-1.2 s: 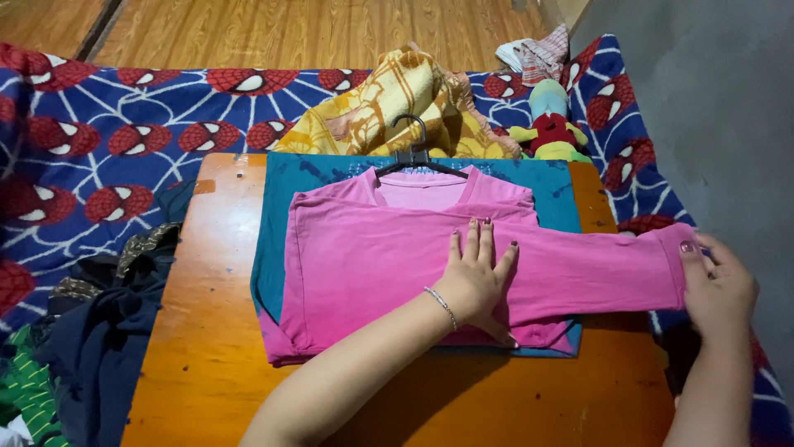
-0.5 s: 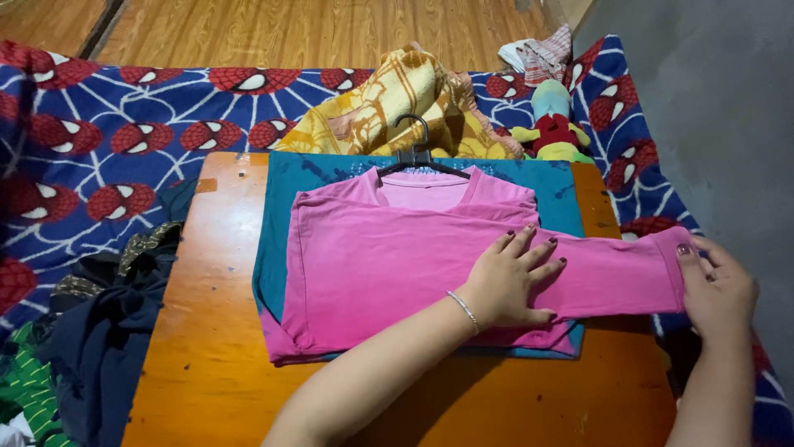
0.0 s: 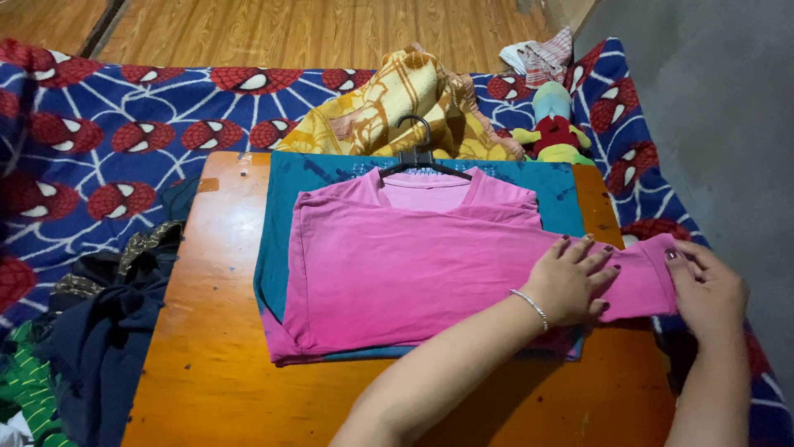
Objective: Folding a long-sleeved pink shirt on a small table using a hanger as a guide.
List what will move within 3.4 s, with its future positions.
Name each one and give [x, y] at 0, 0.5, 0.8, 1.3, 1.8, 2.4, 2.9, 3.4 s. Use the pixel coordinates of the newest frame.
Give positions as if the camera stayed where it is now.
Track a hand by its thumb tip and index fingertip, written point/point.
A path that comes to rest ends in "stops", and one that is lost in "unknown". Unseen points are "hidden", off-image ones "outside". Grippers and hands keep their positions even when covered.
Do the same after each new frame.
left hand: [606, 305]/[616, 266] [626, 302]/[628, 257] [552, 294]/[560, 245] [383, 241]/[383, 197] [343, 241]/[346, 222] [357, 243]/[352, 202] [388, 295]/[379, 225] [384, 355]/[399, 239]
right hand: [672, 258]/[679, 247] [674, 261]/[677, 252] [682, 258]/[686, 250] [690, 258]/[694, 251] [690, 260]/[693, 250] [689, 257]/[694, 247] [691, 255]/[688, 258] [664, 269]/[650, 269]

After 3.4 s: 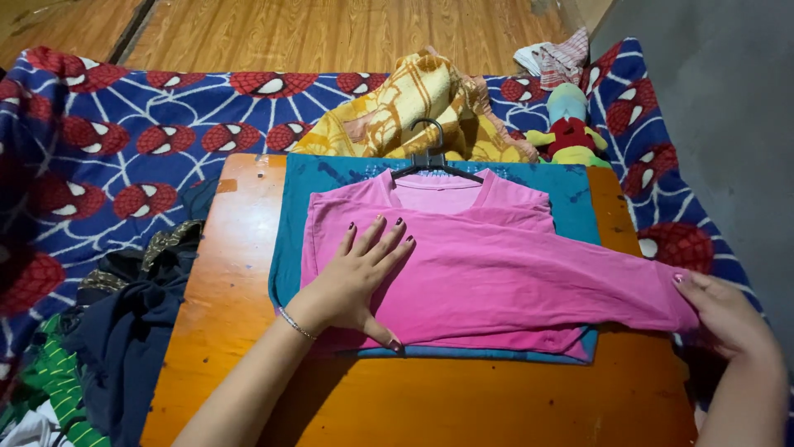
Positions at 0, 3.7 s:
left hand: [394, 355]/[410, 239] [349, 263]/[330, 208]

